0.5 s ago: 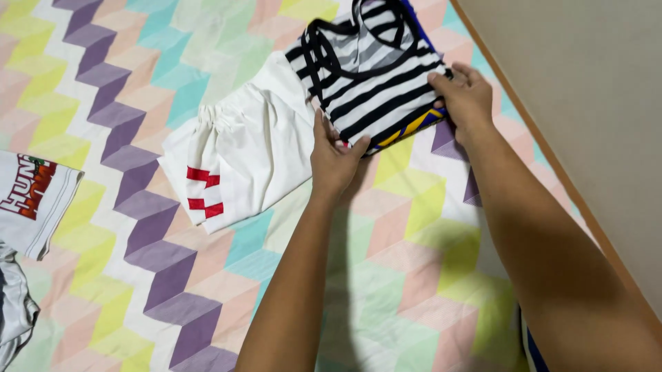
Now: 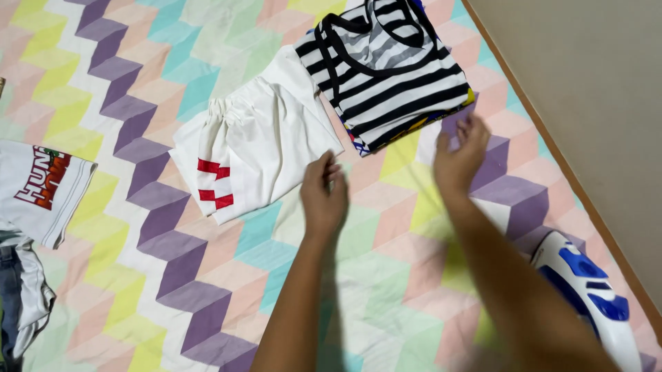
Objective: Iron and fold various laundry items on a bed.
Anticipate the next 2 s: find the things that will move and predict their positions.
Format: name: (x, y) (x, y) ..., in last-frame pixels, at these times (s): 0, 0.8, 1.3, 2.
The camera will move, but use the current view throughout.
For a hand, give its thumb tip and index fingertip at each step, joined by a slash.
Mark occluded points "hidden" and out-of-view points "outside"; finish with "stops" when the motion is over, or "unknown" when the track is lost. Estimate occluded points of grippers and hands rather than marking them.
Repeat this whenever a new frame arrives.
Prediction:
leopard print garment: hidden outside outside (13, 159)
left hand: (338, 175)/(330, 153) (184, 295)/(145, 281) (118, 261)/(98, 236) (104, 223)/(93, 211)
right hand: (440, 132)/(469, 110) (205, 320)/(213, 274) (132, 254)/(129, 221) (139, 222)/(132, 192)

